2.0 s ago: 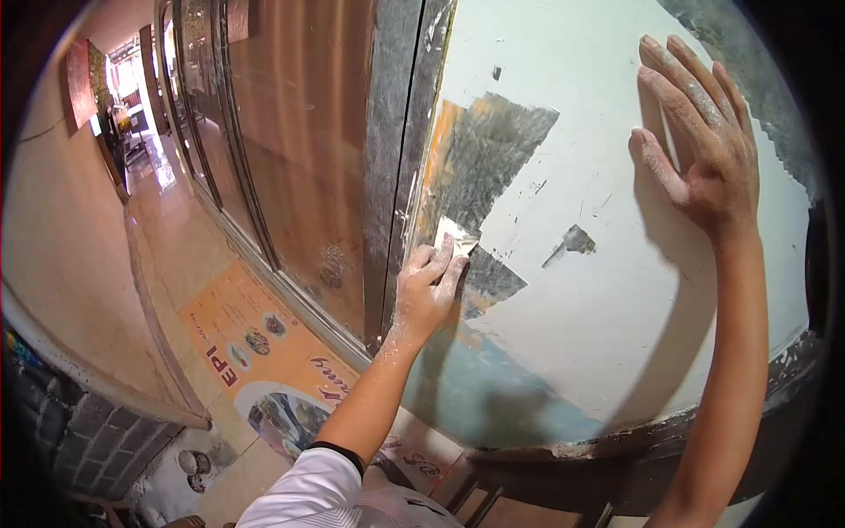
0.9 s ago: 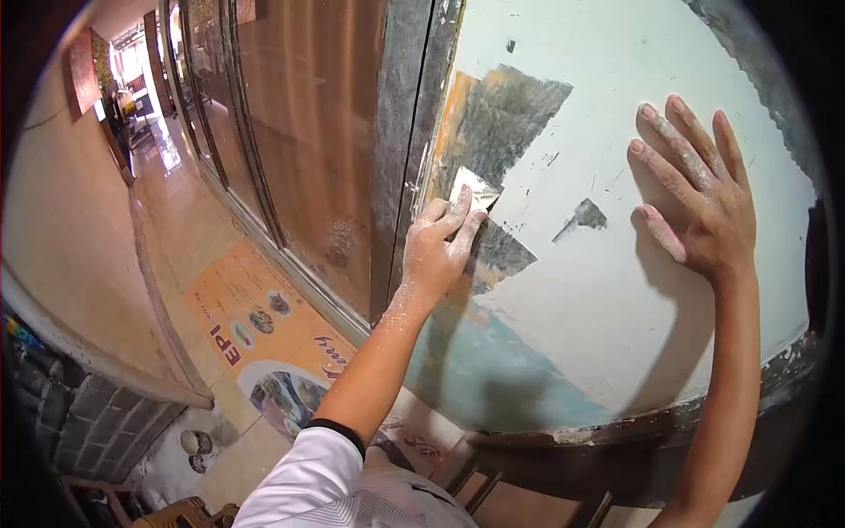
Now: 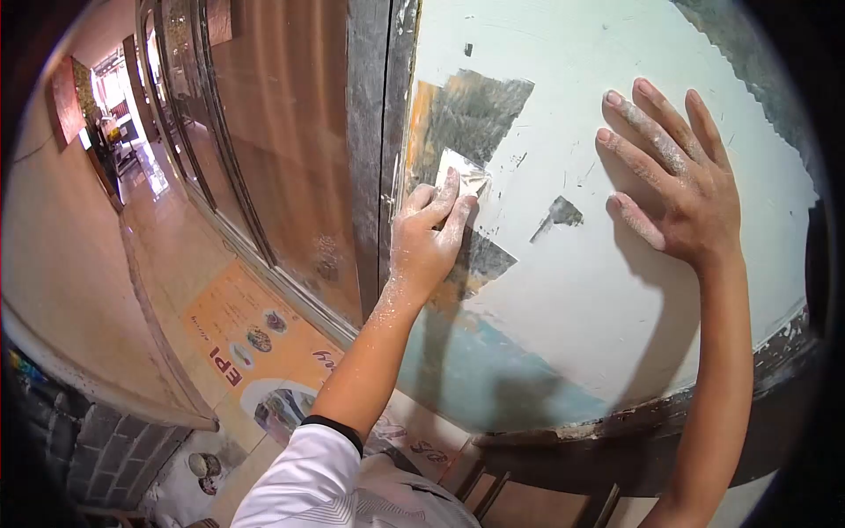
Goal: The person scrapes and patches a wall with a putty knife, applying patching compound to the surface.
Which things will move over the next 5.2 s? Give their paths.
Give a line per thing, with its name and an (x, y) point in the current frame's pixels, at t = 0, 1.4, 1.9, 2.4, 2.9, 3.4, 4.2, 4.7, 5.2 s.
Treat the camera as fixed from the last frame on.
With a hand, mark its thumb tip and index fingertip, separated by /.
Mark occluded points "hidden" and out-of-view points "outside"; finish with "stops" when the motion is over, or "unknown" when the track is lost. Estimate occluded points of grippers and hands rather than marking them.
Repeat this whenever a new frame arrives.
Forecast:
metal putty knife: (463, 178) (474, 148) (478, 144) (488, 120) (496, 109) (500, 103) (444, 227) (441, 231) (447, 215)
left hand: (465, 203)/(452, 170) (478, 175)/(461, 142) (484, 169)/(468, 136) (493, 148)/(472, 114) (502, 138)/(479, 105) (509, 129)/(486, 97) (447, 247)/(439, 218) (443, 248)/(434, 221) (448, 239)/(438, 210)

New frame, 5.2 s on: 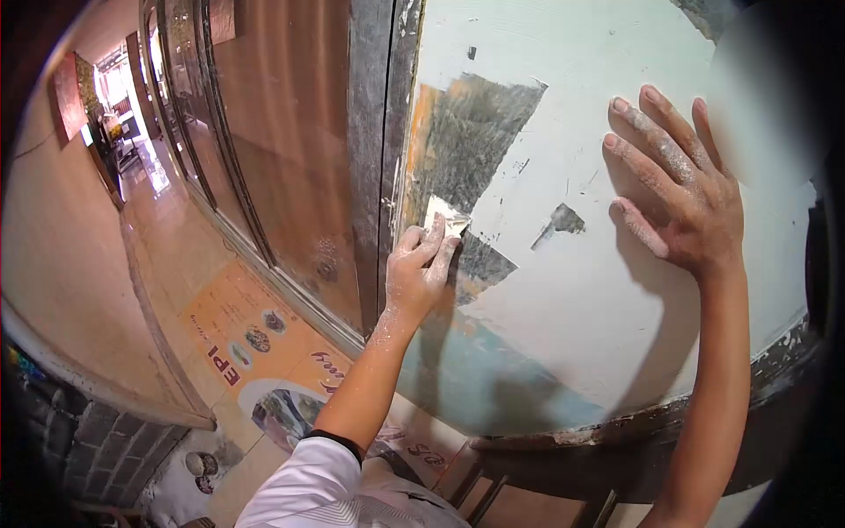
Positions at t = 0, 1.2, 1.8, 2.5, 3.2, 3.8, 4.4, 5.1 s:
metal putty knife: (448, 220) (452, 212) (458, 199) (470, 177) (482, 155) (490, 138) (502, 117) (512, 102)
left hand: (449, 244)/(439, 215) (456, 231)/(444, 202) (462, 222)/(453, 191) (472, 204)/(459, 169) (484, 183)/(469, 149) (494, 168)/(476, 132) (506, 148)/(484, 111) (524, 130)/(497, 94)

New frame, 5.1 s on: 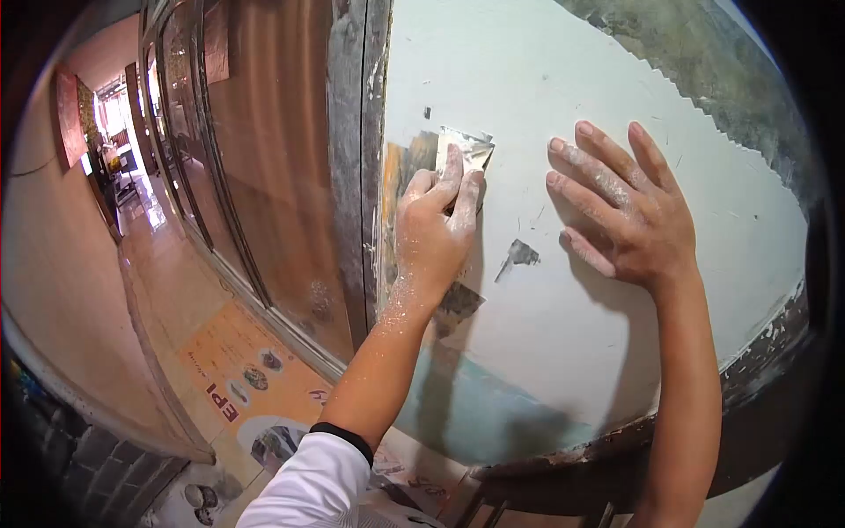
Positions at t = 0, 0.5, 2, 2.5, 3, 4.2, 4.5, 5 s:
metal putty knife: (465, 153) (449, 179) (426, 264) (429, 258) (433, 247) (449, 214) (453, 203) (458, 189)
left hand: (476, 177)/(452, 146) (459, 201)/(439, 171) (430, 284)/(419, 259) (433, 277)/(421, 250) (437, 266)/(426, 238) (452, 238)/(439, 205) (458, 227)/(442, 194) (465, 216)/(446, 183)

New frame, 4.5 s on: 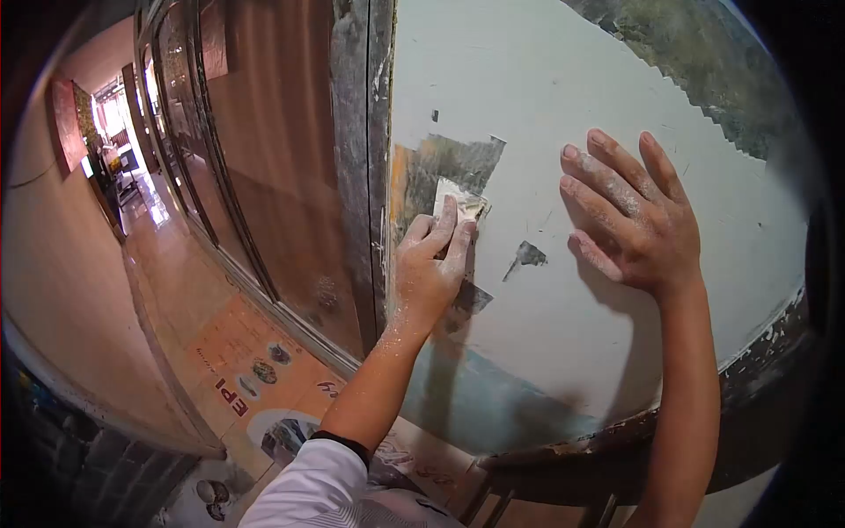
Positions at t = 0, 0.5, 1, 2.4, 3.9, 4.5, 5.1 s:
metal putty knife: (461, 205) (466, 191) (471, 181) (438, 276) (445, 255) (449, 246) (456, 231)
left hand: (466, 228)/(450, 196) (473, 217)/(454, 185) (481, 206)/(462, 173) (440, 293)/(432, 268) (446, 277)/(437, 250) (454, 267)/(441, 239) (461, 255)/(448, 224)

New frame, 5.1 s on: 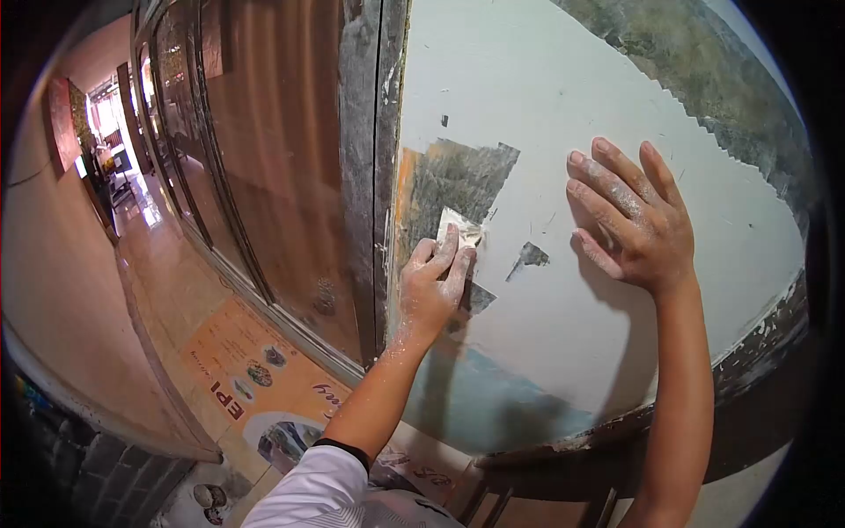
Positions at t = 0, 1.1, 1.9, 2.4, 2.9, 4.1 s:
metal putty knife: (461, 232) (471, 208) (477, 200) (485, 181) (490, 169) (459, 274)
left hand: (465, 256)/(453, 226) (474, 231)/(460, 200) (483, 224)/(465, 192) (491, 205)/(473, 174) (499, 192)/(477, 161) (470, 273)/(488, 285)

